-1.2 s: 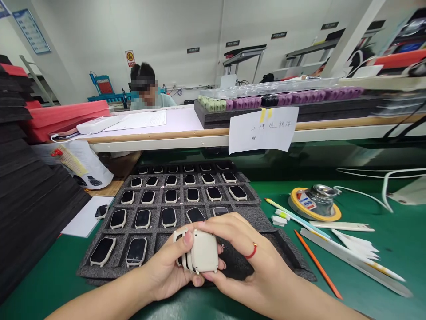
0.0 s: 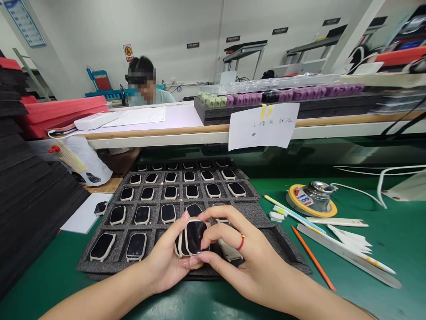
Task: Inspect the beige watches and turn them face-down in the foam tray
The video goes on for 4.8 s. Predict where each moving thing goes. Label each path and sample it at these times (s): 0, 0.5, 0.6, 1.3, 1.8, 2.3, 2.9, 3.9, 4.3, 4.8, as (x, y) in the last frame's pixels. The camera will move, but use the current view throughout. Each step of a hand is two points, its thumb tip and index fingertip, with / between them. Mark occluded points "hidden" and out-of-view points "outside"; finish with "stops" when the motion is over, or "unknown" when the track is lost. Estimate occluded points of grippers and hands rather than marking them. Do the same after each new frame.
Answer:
beige smartwatch: (196, 237) (199, 242) (199, 242) (197, 242) (204, 253) (203, 243) (272, 245) (270, 241) stops
beige smartwatch: (184, 242) (184, 246) (184, 245) (185, 247) (188, 245) (186, 247) (188, 233) (197, 239) (202, 242) (200, 242)
beige smartwatch: (178, 245) (178, 248) (178, 248) (178, 249) hidden hidden (180, 244) (185, 248) stops
left hand: (190, 210)/(204, 230) (192, 211)/(209, 230) (192, 212)/(210, 231) (189, 213)/(208, 229) (198, 229)/(205, 238) (193, 217)/(205, 231) (192, 213)/(202, 227) (191, 212)/(206, 238) (193, 213)/(212, 233) (188, 211)/(214, 230)
right hand: (207, 248)/(205, 249) (239, 201)/(237, 206) (238, 205)/(237, 201) (234, 279)/(199, 267) (198, 266)/(194, 228) (206, 253)/(196, 221) (279, 244)/(265, 225) (202, 253)/(205, 252) (219, 230)/(221, 238) (200, 259)/(197, 221)

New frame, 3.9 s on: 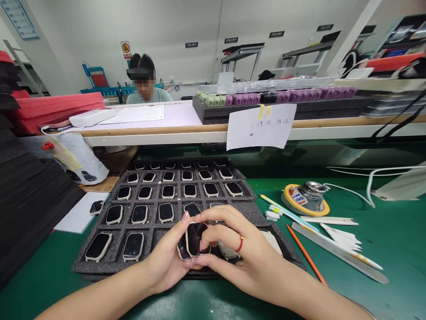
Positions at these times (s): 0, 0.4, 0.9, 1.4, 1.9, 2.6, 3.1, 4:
beige smartwatch: (196, 238) (200, 240) (199, 241) (200, 242) (199, 240) (203, 244) (205, 239) hidden
beige smartwatch: (183, 247) (185, 249) (183, 248) (183, 249) (184, 249) (184, 249) (178, 231) (195, 246)
left hand: (190, 211)/(204, 236) (191, 212)/(210, 232) (187, 210)/(212, 229) (188, 212)/(212, 230) (190, 213)/(211, 230) (191, 214)/(204, 233) (193, 211)/(189, 219) (192, 212)/(211, 246)
right hand: (200, 252)/(204, 251) (218, 229)/(220, 237) (198, 257)/(196, 220) (223, 228)/(215, 215) (230, 274)/(200, 265) (200, 262)/(200, 224) (205, 249)/(201, 224) (200, 252)/(191, 226)

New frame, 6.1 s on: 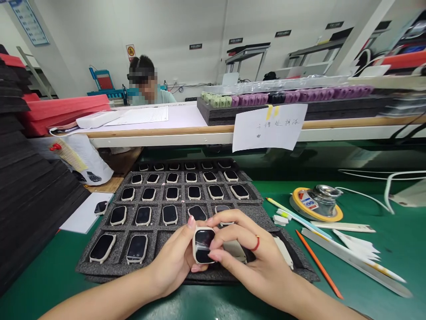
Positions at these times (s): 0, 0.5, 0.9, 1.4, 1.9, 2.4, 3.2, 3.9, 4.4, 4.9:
beige smartwatch: (204, 245) (203, 247) (203, 246) (204, 245) (204, 244) (210, 252) (204, 243) (184, 225) (164, 241) (164, 241)
beige smartwatch: (102, 248) (102, 248) (102, 248) (102, 248) (102, 248) (102, 248) (102, 248) (102, 248) (99, 252) (97, 255)
left hand: (197, 216)/(218, 231) (194, 214)/(222, 237) (197, 212)/(220, 245) (195, 214)/(220, 233) (197, 213)/(222, 233) (204, 221)/(216, 234) (196, 214)/(203, 229) (194, 226)/(195, 216) (136, 222)/(141, 216) (105, 238)/(106, 244)
right hand: (213, 246)/(214, 249) (207, 266)/(211, 218) (202, 268)/(200, 226) (221, 242)/(219, 217) (228, 274)/(203, 270) (203, 266)/(199, 225) (205, 258)/(207, 224) (220, 247)/(201, 214) (206, 244)/(194, 225) (221, 212)/(216, 211)

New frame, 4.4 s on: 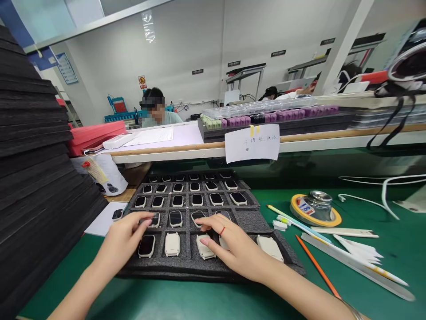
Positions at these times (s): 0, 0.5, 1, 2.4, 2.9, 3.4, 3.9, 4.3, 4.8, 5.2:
beige smartwatch: (121, 243) (120, 246) hidden (176, 215) (185, 225) (194, 228) (195, 233) (195, 233) (193, 233) (192, 241)
beige smartwatch: (146, 245) (146, 245) (145, 244) (188, 223) (193, 231) (205, 236) (206, 240) (206, 241) (203, 241) (203, 247)
beige smartwatch: (198, 218) (198, 218) (198, 218) (200, 222) (199, 232) (212, 236) (214, 240) (214, 241) (210, 241) (211, 244)
beige smartwatch: (223, 216) (222, 219) (207, 211) (208, 221) (206, 231) (217, 234) (219, 236) (219, 237) (215, 239) (217, 240)
left hand: (149, 220)/(153, 217) (126, 233)/(125, 240) (148, 234)/(149, 240) (190, 198)/(198, 210) (203, 216)/(202, 218) (202, 216)/(207, 218) (222, 259)/(212, 228) (222, 260)/(214, 228) (221, 259)/(210, 226) (221, 254)/(216, 229)
right hand: (205, 237)/(195, 223) (219, 214)/(216, 213) (201, 208)/(200, 204) (200, 220)/(204, 210) (196, 242)/(189, 207) (197, 245)/(195, 202) (197, 252)/(196, 201) (197, 253)/(195, 203) (195, 250)/(193, 205) (216, 226)/(198, 199)

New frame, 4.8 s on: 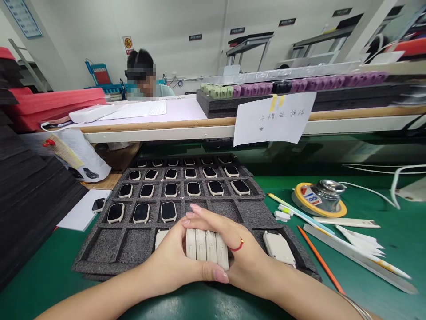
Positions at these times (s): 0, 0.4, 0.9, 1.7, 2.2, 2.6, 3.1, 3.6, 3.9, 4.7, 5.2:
beige smartwatch: (191, 244) (190, 252) (195, 263) (196, 238) (195, 237) (194, 237) (189, 243) (186, 246) (185, 246) (191, 267) (196, 246)
beige smartwatch: (201, 244) (201, 250) (207, 257) (206, 238) (206, 239) (205, 241) (199, 243) (196, 248) (195, 246) (202, 264) (206, 244)
beige smartwatch: (211, 246) (211, 248) (218, 256) (217, 240) (217, 242) (216, 244) (210, 244) (207, 249) (206, 247) (213, 261) (216, 244)
beige smartwatch: (222, 250) (222, 247) (228, 255) (227, 242) (228, 244) (227, 246) (221, 251) (218, 251) (217, 251) (225, 266) (226, 245)
left hand: (231, 279)/(211, 227) (229, 270)/(221, 232) (223, 269)/(234, 247) (224, 262)/(215, 226) (214, 255)/(213, 225) (208, 247)/(213, 228) (222, 258)/(212, 226) (226, 271)/(210, 227) (228, 269)/(214, 226) (222, 265)/(224, 247) (220, 274)/(205, 202)
right hand: (193, 265)/(193, 207) (231, 244)/(199, 195) (196, 282)/(192, 198) (197, 259)/(204, 193) (198, 259)/(203, 195) (199, 259)/(201, 200) (197, 259)/(196, 208) (196, 261)/(190, 219) (195, 297)/(195, 222) (215, 257)/(188, 213) (194, 272)/(196, 195)

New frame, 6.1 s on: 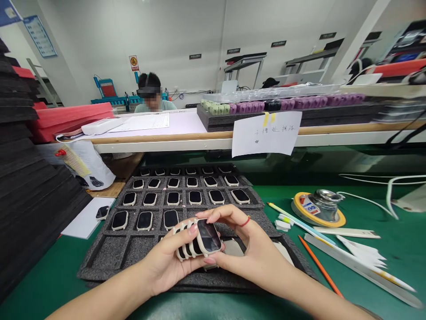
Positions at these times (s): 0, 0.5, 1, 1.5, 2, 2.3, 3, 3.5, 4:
left hand: (200, 225)/(206, 222) (199, 222)/(199, 223) (201, 224)/(203, 222) (196, 222)/(202, 219) stops
right hand: (209, 255)/(211, 226) (208, 252)/(218, 244) (212, 236)/(216, 241) (206, 249)/(207, 220) (202, 255)/(201, 215) stops

